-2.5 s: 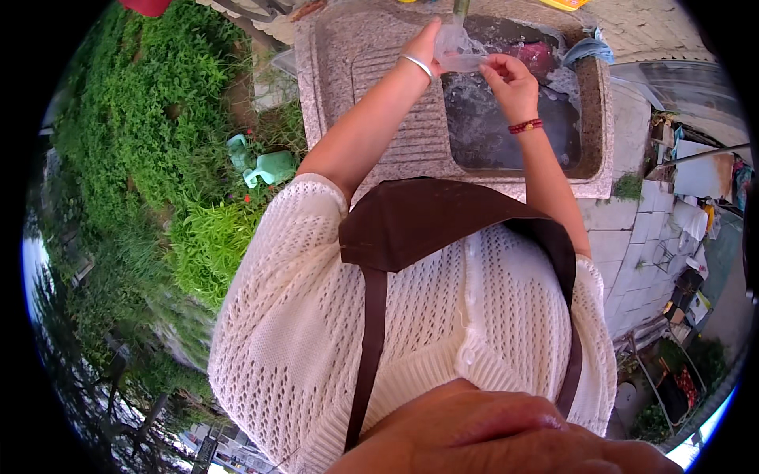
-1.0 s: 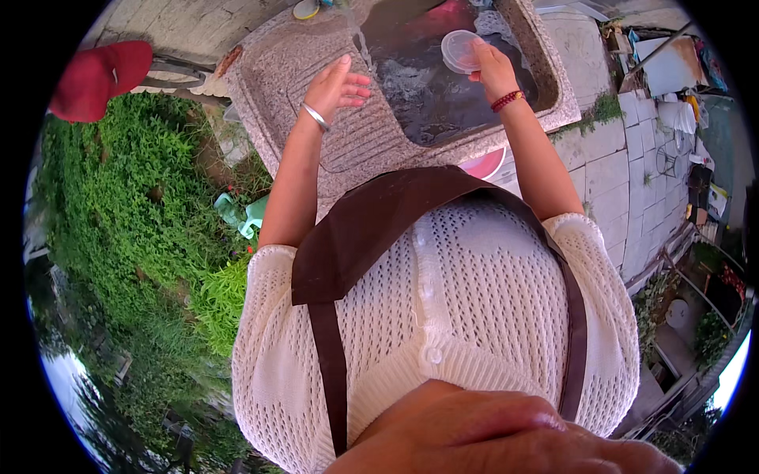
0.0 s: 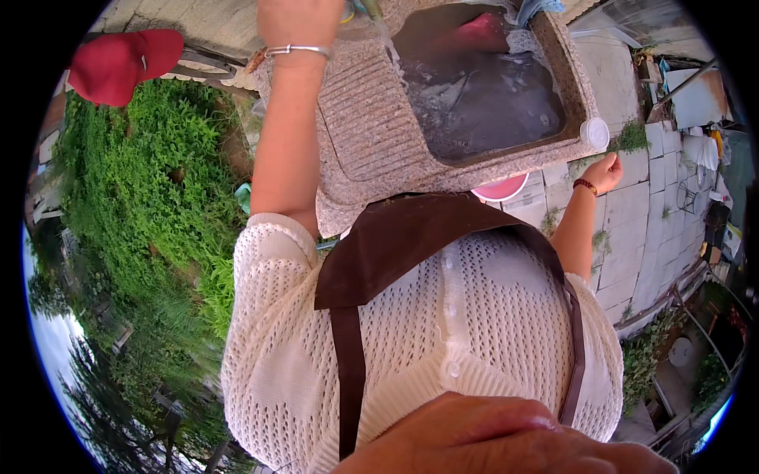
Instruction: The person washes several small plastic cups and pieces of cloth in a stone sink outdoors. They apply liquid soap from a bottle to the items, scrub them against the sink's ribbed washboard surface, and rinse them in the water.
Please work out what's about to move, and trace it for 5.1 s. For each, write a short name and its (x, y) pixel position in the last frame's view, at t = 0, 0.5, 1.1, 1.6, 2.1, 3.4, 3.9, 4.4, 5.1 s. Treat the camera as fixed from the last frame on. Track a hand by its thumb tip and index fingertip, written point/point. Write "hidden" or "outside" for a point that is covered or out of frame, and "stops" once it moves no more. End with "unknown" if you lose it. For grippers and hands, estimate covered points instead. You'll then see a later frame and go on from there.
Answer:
gray mesh dishcloth: hidden hidden hidden (445, 82) (353, 97) hidden hidden hidden hidden
left hand: outside outside outside (380, 108)/(376, 115) (360, 105)/(347, 94) (381, 132)/(370, 112) (384, 130)/(373, 109) (388, 139)/(378, 116) (360, 90)/(345, 77)
right hand: (611, 146)/(611, 151) (515, 112)/(519, 105) (444, 131)/(437, 112) (437, 87)/(439, 87) (357, 93)/(365, 92) (370, 118)/(359, 109) (373, 119)/(362, 107) (377, 120)/(367, 110) (348, 70)/(341, 62)

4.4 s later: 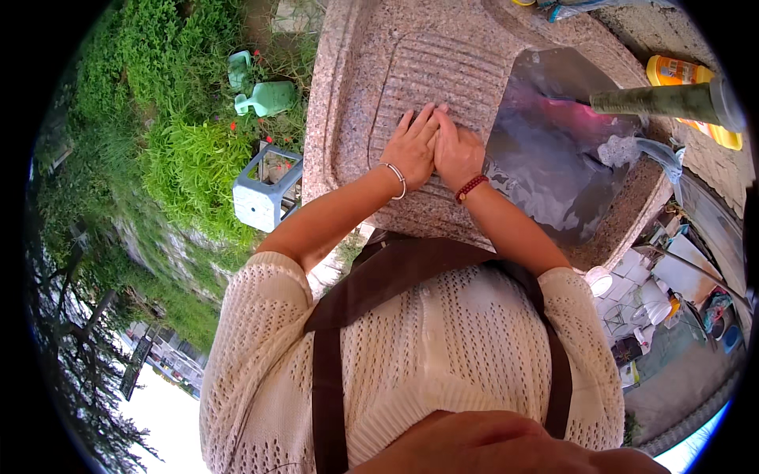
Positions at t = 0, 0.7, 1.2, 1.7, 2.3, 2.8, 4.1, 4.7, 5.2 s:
gray mesh dishcloth: hidden hidden (436, 50) (494, 112) (493, 123) (493, 137) hidden (535, 150) (594, 148)
left hand: (436, 135)/(445, 105) (451, 64)/(447, 37) (444, 81)/(442, 47) (444, 110)/(428, 71) (449, 146)/(446, 118) (499, 91)/(512, 104) (586, 133)/(549, 133) (584, 154)/(555, 143) (640, 123)/(632, 115)
right hand: (443, 113)/(442, 96) (458, 36)/(459, 22) (450, 56)/(449, 40) (519, 128)/(535, 118) (541, 166)/(549, 168) (521, 152)/(535, 151) (590, 106)/(559, 98) (612, 124)/(592, 120) (623, 196)/(587, 133)

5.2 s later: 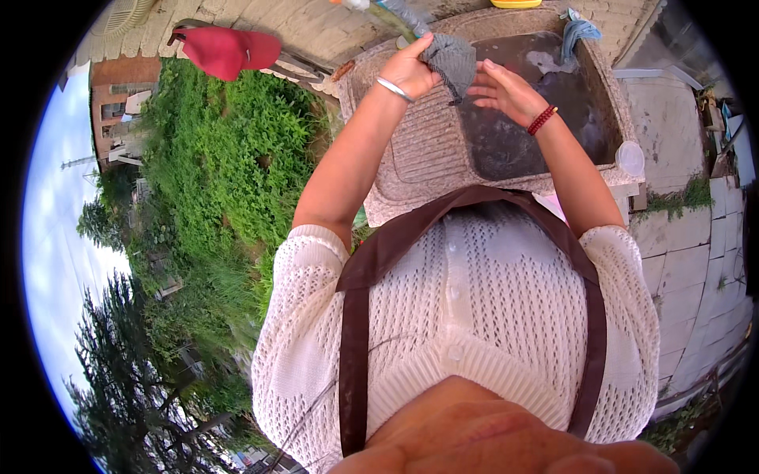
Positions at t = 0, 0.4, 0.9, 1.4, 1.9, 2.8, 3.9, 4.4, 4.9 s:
gray mesh dishcloth: (449, 60) (458, 41) (454, 37) (474, 53) (480, 58) (480, 21) hidden hidden hidden
left hand: (431, 31)/(444, 32) (428, 15)/(442, 15) (417, 18)/(427, 15) (429, 35)/(435, 36) (452, 39)/(452, 41) outside unknown
right hand: (489, 58)/(473, 65) (484, 80)/(478, 78) (522, 60)/(518, 61) (551, 25)/(540, 26) outside outside unknown

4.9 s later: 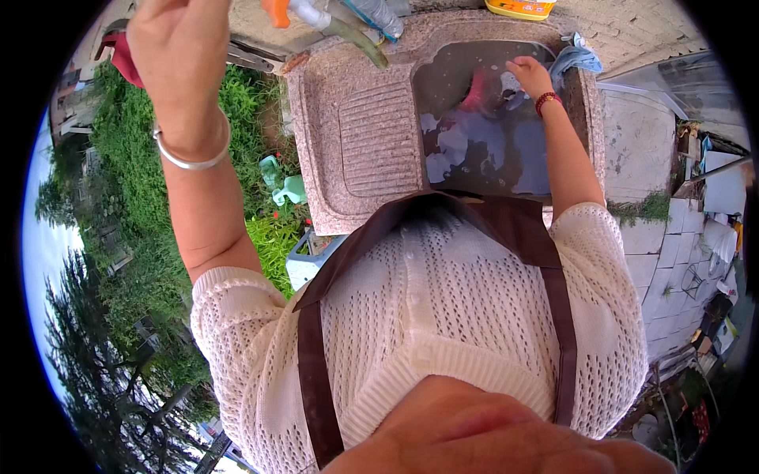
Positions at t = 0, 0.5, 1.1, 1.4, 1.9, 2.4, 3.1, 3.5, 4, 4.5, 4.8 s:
pink and dark gray cloth: (477, 92) (479, 118) (480, 150) (422, 123) (391, 153) (386, 135) (388, 180) (386, 141) (386, 134) (386, 127) (386, 127)
left hand: outside (312, 128)/(317, 128) (390, 152)/(389, 153) (386, 109)/(411, 106) (399, 165)/(393, 167) (385, 121)/(382, 110) (390, 176)/(390, 160) (384, 114)/(380, 101) (380, 109)/(370, 99) (363, 121)/(353, 115) (374, 117)/(365, 110)
right hand: (507, 61)/(515, 57) (483, 163)/(479, 155) (469, 115)/(465, 121) (434, 90)/(414, 93) (395, 151)/(404, 154) (383, 112)/(385, 109) (384, 156)/(392, 158) (384, 104)/(393, 105) (381, 97)/(387, 97) (497, 148)/(500, 146) (518, 135)/(520, 134)

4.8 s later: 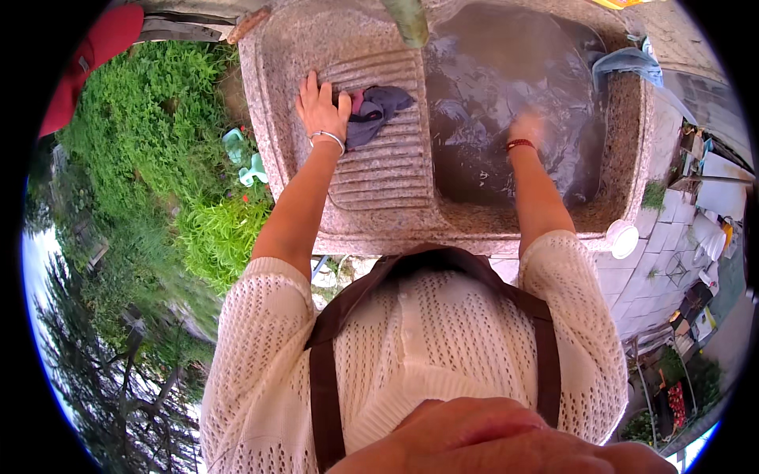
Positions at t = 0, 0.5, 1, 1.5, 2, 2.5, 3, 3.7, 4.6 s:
pink and dark gray cloth: (375, 111) (375, 111) (375, 111) (375, 111) (393, 189) (386, 181) (377, 173) (379, 154) (378, 144)
left hand: (344, 92)/(330, 84) (348, 87)/(334, 80) (346, 92)/(333, 86) (355, 86)/(343, 81) (393, 144)/(388, 128) (398, 160)/(395, 148) (402, 166)/(395, 151) (382, 123)/(375, 107) (377, 109)/(368, 94)
right hand: (522, 109)/(524, 106) (523, 103)/(524, 106) (521, 101)/(527, 99) (387, 57)/(387, 59) (382, 135)/(395, 136) (389, 161)/(396, 156) (383, 148)/(394, 140) (382, 110)/(389, 108) (375, 98)/(384, 98)

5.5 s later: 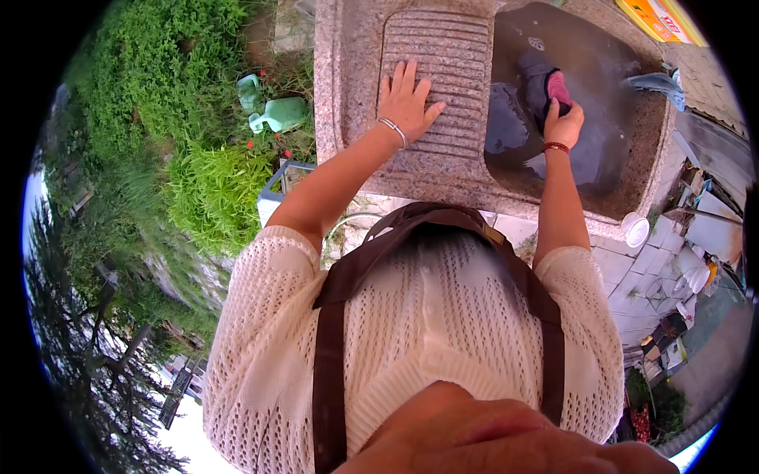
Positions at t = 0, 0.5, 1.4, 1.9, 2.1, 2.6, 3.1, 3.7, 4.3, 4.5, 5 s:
pink and dark gray cloth: (547, 88) (546, 114) (405, 111) (416, 82) (421, 82) (433, 114) (424, 85) (568, 100) (557, 124) (542, 102) (431, 78)
left hand: (441, 97)/(425, 72) (439, 107)/(425, 84) (368, 69)/(400, 66) (404, 90)/(399, 75) (423, 97)/(420, 87) (425, 74)/(419, 73) (415, 58)/(412, 59) (398, 129)/(392, 118) (397, 136)/(389, 126) stops
right hand: (548, 95)/(565, 98) (549, 113)/(561, 113) (415, 114)/(416, 105) (422, 88)/(424, 76) (430, 92)/(431, 86) (428, 70)/(435, 73) (425, 71)/(431, 60) (588, 130)/(598, 132) (564, 120)/(571, 120) (561, 97)/(560, 82) (446, 66)/(454, 35)

